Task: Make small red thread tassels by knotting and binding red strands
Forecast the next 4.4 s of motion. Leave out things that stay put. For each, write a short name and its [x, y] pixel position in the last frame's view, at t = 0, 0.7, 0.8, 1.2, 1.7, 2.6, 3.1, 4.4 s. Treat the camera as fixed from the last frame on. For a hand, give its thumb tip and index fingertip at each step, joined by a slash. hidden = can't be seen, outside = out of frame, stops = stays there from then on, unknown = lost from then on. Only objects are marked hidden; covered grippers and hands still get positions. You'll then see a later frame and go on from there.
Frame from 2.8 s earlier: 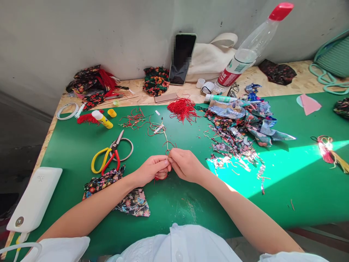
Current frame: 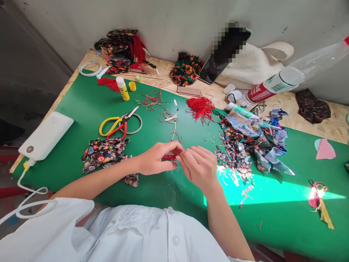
bundle of red threads: [171, 156] [168, 154] [169, 153] [164, 145] [162, 143] [164, 144] [164, 147] [165, 148]
short red thread strand: hidden [174, 142] [174, 142] [178, 143] [180, 141] [167, 142] hidden hidden
left hand: [178, 165]/[182, 158] [171, 152]/[166, 160] [171, 149]/[166, 158] [167, 138]/[164, 148] [167, 136]/[167, 144] [169, 138]/[166, 147] [169, 143]/[166, 151] [170, 143]/[163, 151]
right hand: [177, 154]/[184, 165] [167, 154]/[176, 162] [170, 150]/[175, 156] [183, 137]/[184, 137] [187, 137]/[186, 138] [166, 150]/[166, 148] [169, 147]/[170, 147] [165, 150]/[169, 140]

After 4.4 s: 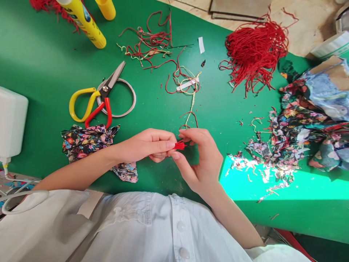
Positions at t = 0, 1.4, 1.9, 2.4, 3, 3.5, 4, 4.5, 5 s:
bundle of red threads: [170, 148] [165, 154] [172, 158] [173, 157] [171, 153] [164, 141] [158, 135] [162, 137] [166, 153]
curled red thread strand: [190, 120] [190, 120] [190, 120] [190, 120] [191, 123] [191, 131] [172, 140] [170, 153] [177, 150]
left hand: [180, 143]/[167, 152] [183, 144]/[166, 155] [183, 154]/[169, 166] [180, 160]/[170, 170] [178, 163]/[174, 163] [176, 134]/[174, 146] [169, 122]/[169, 134] [171, 129]/[166, 145] [176, 150]/[166, 166]
right hand: [171, 150]/[178, 134] [172, 150]/[173, 147] [177, 152]/[181, 163] [183, 157]/[180, 166] [196, 124]/[197, 127] [196, 136]/[192, 139] [172, 147]/[172, 151] [168, 161]/[170, 154] [177, 149]/[176, 148]

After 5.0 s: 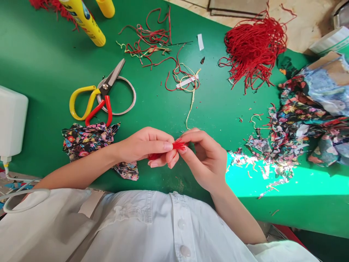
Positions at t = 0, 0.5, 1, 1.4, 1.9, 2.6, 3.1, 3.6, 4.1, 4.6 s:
bundle of red threads: [166, 150] [163, 138] [170, 145] [170, 145] [170, 145] [171, 148] [171, 147] [171, 147] [173, 149] [172, 152]
left hand: [177, 146]/[167, 163] [175, 127]/[168, 142] [179, 141]/[178, 154] [179, 142]/[174, 154] [179, 141]/[173, 154] [179, 144]/[172, 157] [178, 144]/[173, 157] [178, 145]/[173, 157] [180, 149]/[169, 161] [180, 152]/[170, 162]
right hand: [178, 145]/[176, 145] [180, 144]/[181, 149] [181, 141]/[182, 146] [183, 142]/[182, 147] [183, 143]/[183, 142] [174, 151]/[185, 145] [179, 145]/[183, 150] [181, 144]/[184, 148] [174, 153]/[176, 144] [178, 149]/[179, 157]

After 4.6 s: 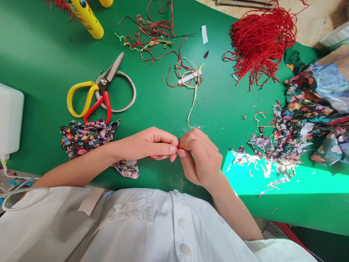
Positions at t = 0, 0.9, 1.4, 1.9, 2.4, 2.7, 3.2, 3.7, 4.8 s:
bundle of red threads: [173, 150] [159, 153] [159, 159] [178, 151] [173, 152] [168, 144] [161, 129] [150, 128] [141, 127]
left hand: [181, 150]/[171, 161] [177, 154]/[164, 159] [181, 160]/[165, 167] [181, 149]/[174, 158] [179, 153]/[176, 157] [181, 148]/[174, 155] [151, 96]/[150, 118] [151, 96]/[145, 116] [154, 101]/[149, 118]
right hand: [179, 147]/[180, 156] [177, 146]/[175, 151] [181, 150]/[186, 165] [182, 145]/[184, 155] [181, 165]/[182, 154] [160, 163]/[167, 157] [173, 146]/[177, 159] [155, 148]/[164, 156] outside

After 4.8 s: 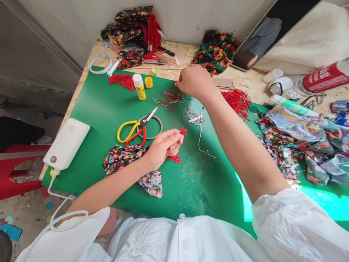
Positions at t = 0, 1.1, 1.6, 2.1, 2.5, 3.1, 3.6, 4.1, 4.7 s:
bundle of red threads: [176, 147] [177, 148] [177, 147] [178, 148] [178, 149] [181, 152] [194, 160] [197, 163] [207, 161]
long red thread strand: hidden [183, 93] [177, 92] [182, 74] [198, 67] [186, 166] hidden hidden [199, 172]
left hand: [186, 132]/[180, 142] [187, 135]/[182, 145] [186, 135]/[182, 145] [186, 136]/[182, 146] [188, 137]/[183, 147] [190, 140]/[185, 149] [201, 159]/[189, 168] [201, 162]/[194, 172] [202, 158]/[194, 168]
right hand: [175, 82]/[180, 84] [180, 88]/[184, 82] [177, 91]/[177, 88] [187, 59]/[194, 61] [202, 43]/[215, 47] [192, 165]/[191, 168] [189, 166]/[193, 156] [199, 155]/[204, 170] [222, 153]/[218, 167]

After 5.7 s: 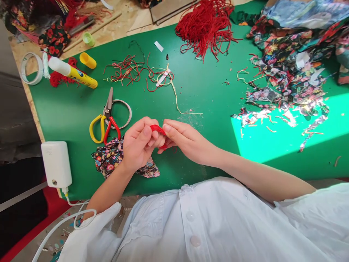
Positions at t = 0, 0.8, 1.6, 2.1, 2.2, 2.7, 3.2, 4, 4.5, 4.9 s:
bundle of red threads: [160, 132] [164, 127] [180, 130] [173, 125] [168, 125] [171, 129] [171, 126] [177, 144] [174, 140] [161, 137]
left hand: [155, 122]/[154, 137] [154, 128]/[162, 135] [168, 132]/[168, 146] [157, 129]/[163, 142] [155, 128]/[160, 140] [160, 128]/[161, 140] [165, 130]/[164, 120] unknown
right hand: [160, 125]/[168, 140] [173, 119]/[177, 133] [202, 119]/[188, 122] [193, 112]/[187, 124] [186, 114]/[180, 126] [187, 118]/[182, 133] [193, 115]/[187, 131] [175, 154]/[190, 156] [168, 148]/[179, 147] [169, 141]/[175, 135]

